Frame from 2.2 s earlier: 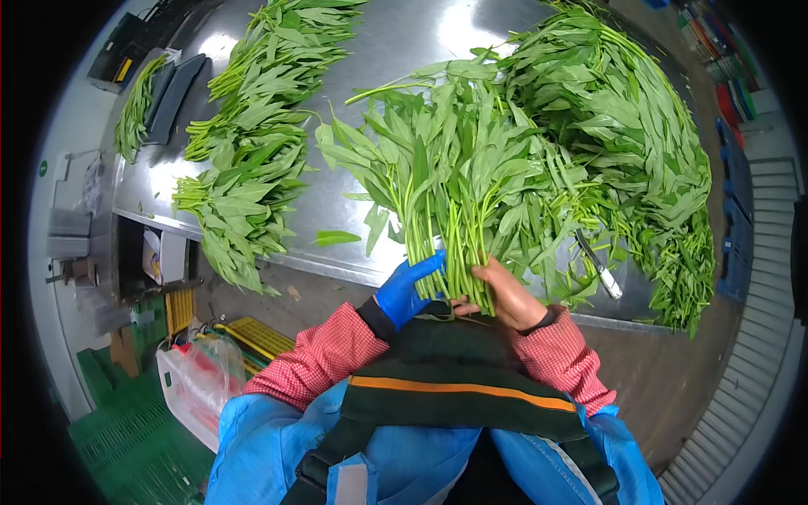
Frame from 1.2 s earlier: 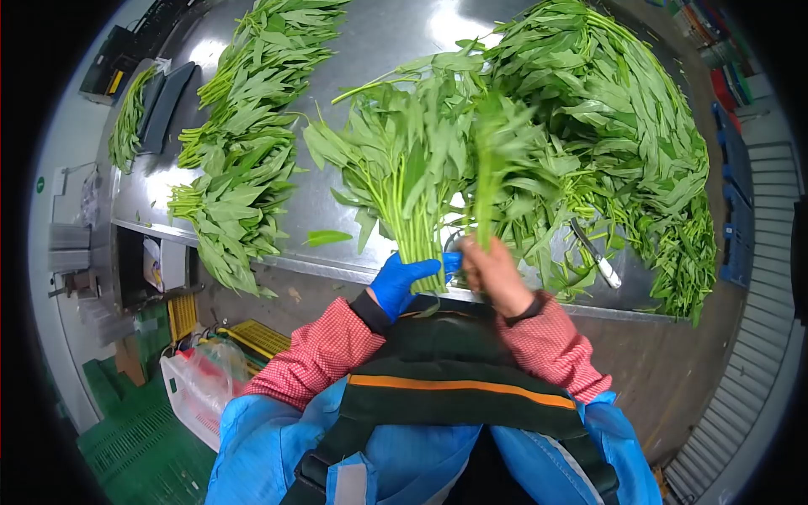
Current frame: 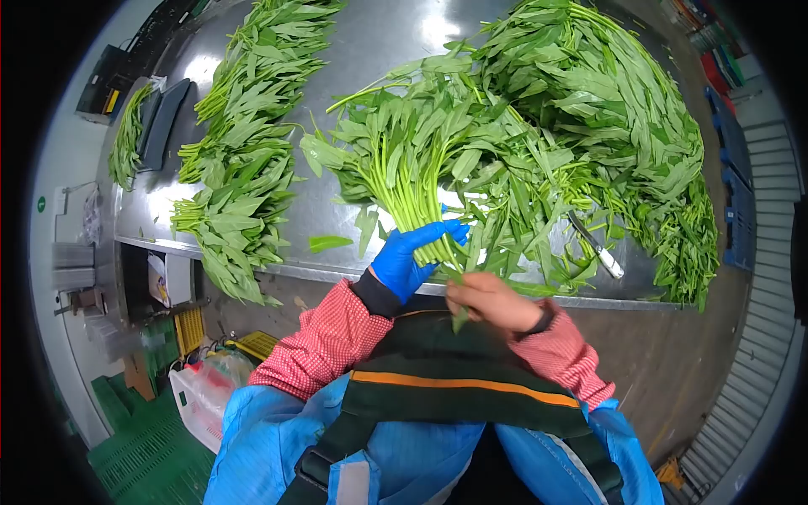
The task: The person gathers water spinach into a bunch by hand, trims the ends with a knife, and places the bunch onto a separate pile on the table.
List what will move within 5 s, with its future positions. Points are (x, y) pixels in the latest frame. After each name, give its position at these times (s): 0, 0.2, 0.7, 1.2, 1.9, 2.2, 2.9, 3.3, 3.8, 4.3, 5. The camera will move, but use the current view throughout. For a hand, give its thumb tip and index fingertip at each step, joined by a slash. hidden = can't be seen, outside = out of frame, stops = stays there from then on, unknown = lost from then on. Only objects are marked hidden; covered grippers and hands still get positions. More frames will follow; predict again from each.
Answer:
bunch of water spinach: (409, 179) (407, 182) (406, 182) (404, 182) (405, 190) (416, 185) (480, 159) (469, 158) (450, 204) (289, 49) (166, 209)
left hand: (440, 228)/(445, 208) (436, 247)/(441, 230) (432, 259)/(440, 248) (433, 272)/(435, 256) (432, 276)/(440, 261) (434, 272)/(439, 256) (404, 250)/(401, 213) (417, 244)/(403, 210) (306, 230)/(323, 201) (331, 167)/(328, 148) (202, 183)/(224, 165)
right hand: (448, 291)/(458, 313) (549, 223)/(535, 241) (426, 296)/(429, 285) (424, 251)/(417, 238) (441, 262)/(445, 254) (497, 232)/(509, 219) (438, 239)/(452, 228) (467, 272)/(471, 260) (476, 198)/(461, 185) (448, 249)/(437, 210) (239, 155)/(202, 142)

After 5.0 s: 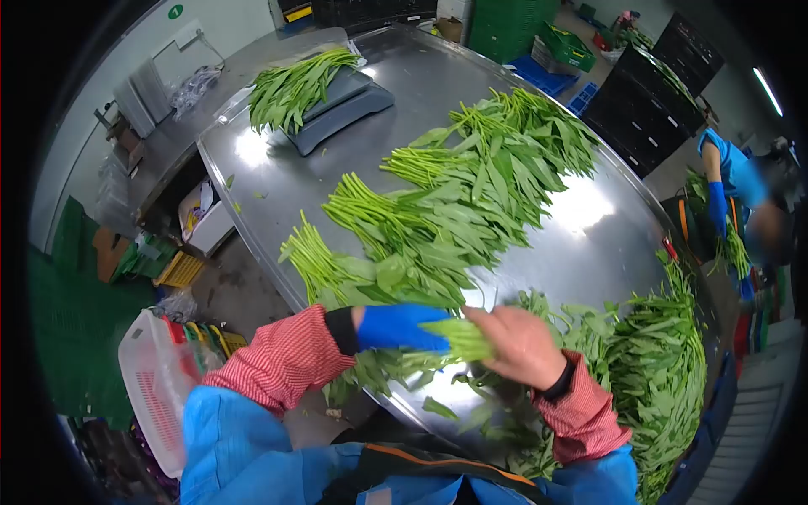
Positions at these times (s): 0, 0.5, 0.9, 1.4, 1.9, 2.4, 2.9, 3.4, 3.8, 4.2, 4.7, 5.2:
bunch of water spinach: (404, 356) (438, 162) (442, 157) (530, 229) hidden hidden hidden hidden hidden hidden hidden hidden
bunch of water spinach: hidden hidden hidden (693, 398) (701, 406) (704, 396) (705, 433) (699, 448) (684, 443) (710, 469) (658, 470) (617, 413)
left hand: (443, 349)/(457, 332) (377, 322)/(395, 316) (394, 335)/(412, 321) (489, 400)/(495, 393) (589, 474)/(584, 468) (600, 472)/(592, 466) (685, 432)/(679, 413) (686, 424)/(687, 412) (682, 401)/(684, 400) (691, 461)/(701, 426) (660, 448)/(666, 414) (598, 426)/(612, 412)
right hand: (489, 352)/(473, 309) (421, 132)/(435, 104) (437, 182)/(453, 158) (581, 394)/(597, 378) (694, 381)/(720, 368) (703, 374)/(710, 363) (696, 408)/(711, 403) (678, 437)/(702, 425) (692, 413)/(693, 402) (689, 458)/(723, 436) (642, 477)/(685, 456) (589, 495)/(596, 492)

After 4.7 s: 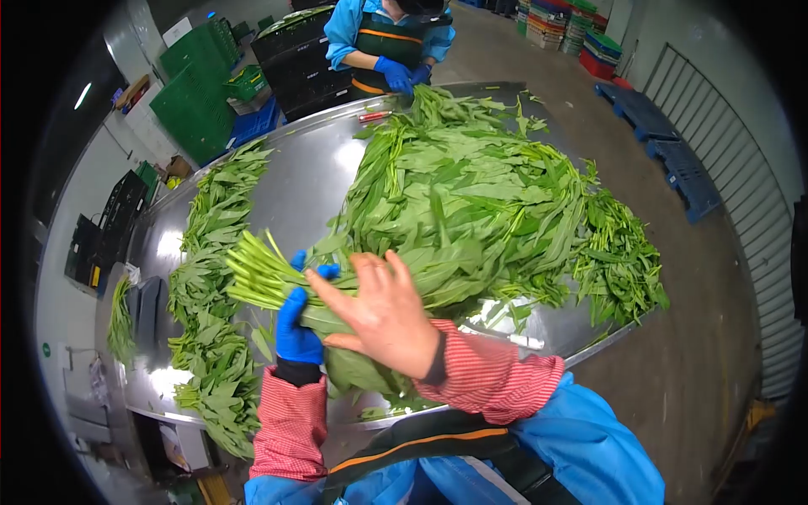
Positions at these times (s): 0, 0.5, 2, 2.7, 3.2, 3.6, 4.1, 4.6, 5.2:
bunch of water spinach: (372, 297) (267, 312) (308, 330) (348, 322) (356, 320) (335, 334) (311, 350) (316, 353) (332, 351)
left hand: (302, 294)/(304, 258) (342, 316)/(334, 296) (273, 285)/(276, 259) (362, 375)/(349, 334) (362, 368)/(304, 331) (312, 371)/(297, 332) (312, 385)/(298, 358) (310, 384)/(283, 344) (325, 391)/(303, 347)
right hand: (334, 330)/(318, 266) (496, 349)/(499, 340) (432, 350)/(446, 285) (360, 346)/(350, 318) (367, 356)/(351, 345) (397, 379)/(394, 374) (433, 268)/(428, 260) (423, 262)/(419, 264) (391, 309)/(380, 277)

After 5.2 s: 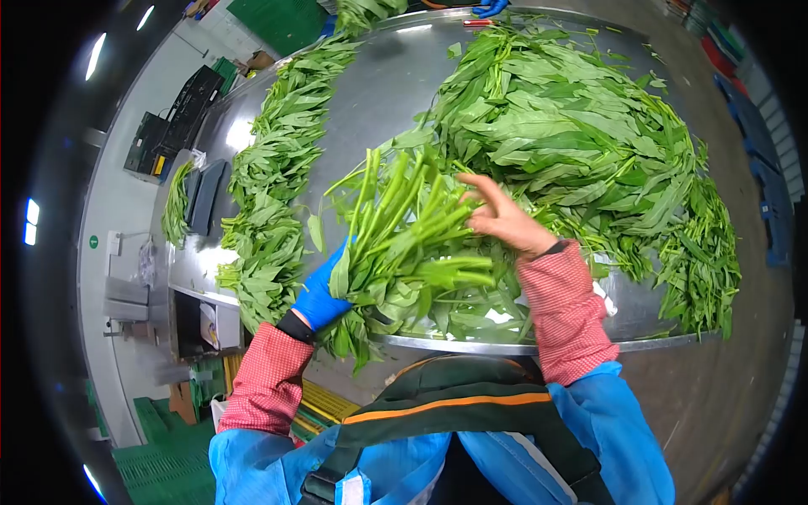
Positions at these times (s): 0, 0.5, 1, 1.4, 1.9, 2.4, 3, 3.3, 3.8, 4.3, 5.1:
bunch of water spinach: (385, 252) (383, 261) (382, 274) (368, 286) (375, 290) (376, 293) (377, 294) (383, 290) (385, 295) (380, 288) (365, 266)
left hand: (366, 294)/(354, 242) (354, 283)/(343, 235) (353, 292)/(347, 245) (327, 287)/(358, 255) (338, 282)/(363, 258) (348, 285)/(371, 265) (351, 287)/(376, 269) (354, 280)/(380, 262) (353, 283)/(378, 261) (343, 283)/(367, 259) (359, 296)/(335, 244)
right hand: (465, 219)/(461, 181) (446, 229)/(441, 204) (439, 247)/(426, 223) (465, 209)/(476, 187) (478, 227)/(474, 201) (483, 220)/(477, 204) (467, 202)/(466, 188) (425, 227)/(420, 218) (427, 269)/(399, 227) (470, 198)/(459, 230) (477, 172)/(479, 171)

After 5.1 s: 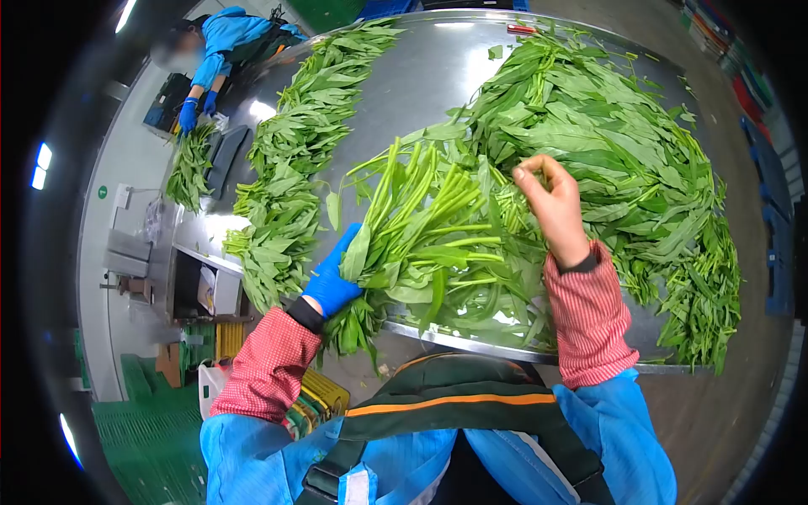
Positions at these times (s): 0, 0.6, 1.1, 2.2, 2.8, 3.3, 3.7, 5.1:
bunch of water spinach: (385, 250) (383, 259) (376, 263) (369, 264) (369, 281) (370, 285) (377, 287) (366, 258)
left hand: (374, 279)/(357, 224) (371, 279)/(355, 228) (368, 299)/(369, 267) (365, 305)/(379, 277) (360, 328)/(384, 304) (360, 328)/(388, 305) (366, 338)/(374, 298) (374, 292)/(364, 265)
right hand: (514, 173)/(515, 174) (479, 238)/(487, 218) (584, 187)/(572, 175) (458, 230)/(451, 198) (437, 223)/(434, 210) (423, 242)/(433, 227) (530, 161)/(524, 163) (519, 194)/(510, 198)

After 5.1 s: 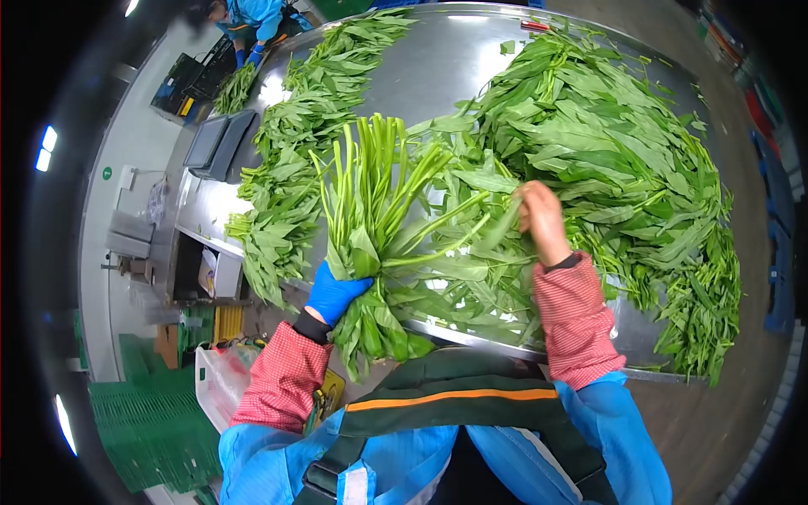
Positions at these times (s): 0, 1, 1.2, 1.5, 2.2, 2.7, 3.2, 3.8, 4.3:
bunch of water spinach: (366, 246) (366, 255) (364, 255) (374, 260) (452, 269) (450, 268) (449, 247) (408, 244) (351, 190)
left hand: (372, 281)/(363, 253) (371, 294)/(368, 264) (370, 294)/(366, 264) (374, 299)/(371, 272) (421, 298)/(425, 237) (421, 301)/(421, 230) (483, 259)/(428, 192) (438, 246)/(416, 211) (328, 258)/(367, 251)
right hand: (524, 190)/(514, 194) (464, 254)/(473, 242) (462, 252)/(468, 244) (516, 183)/(505, 184) (510, 187)/(449, 185) (533, 185)/(480, 177) (499, 157)/(449, 178) (379, 218)/(388, 163) (330, 262)/(309, 260)

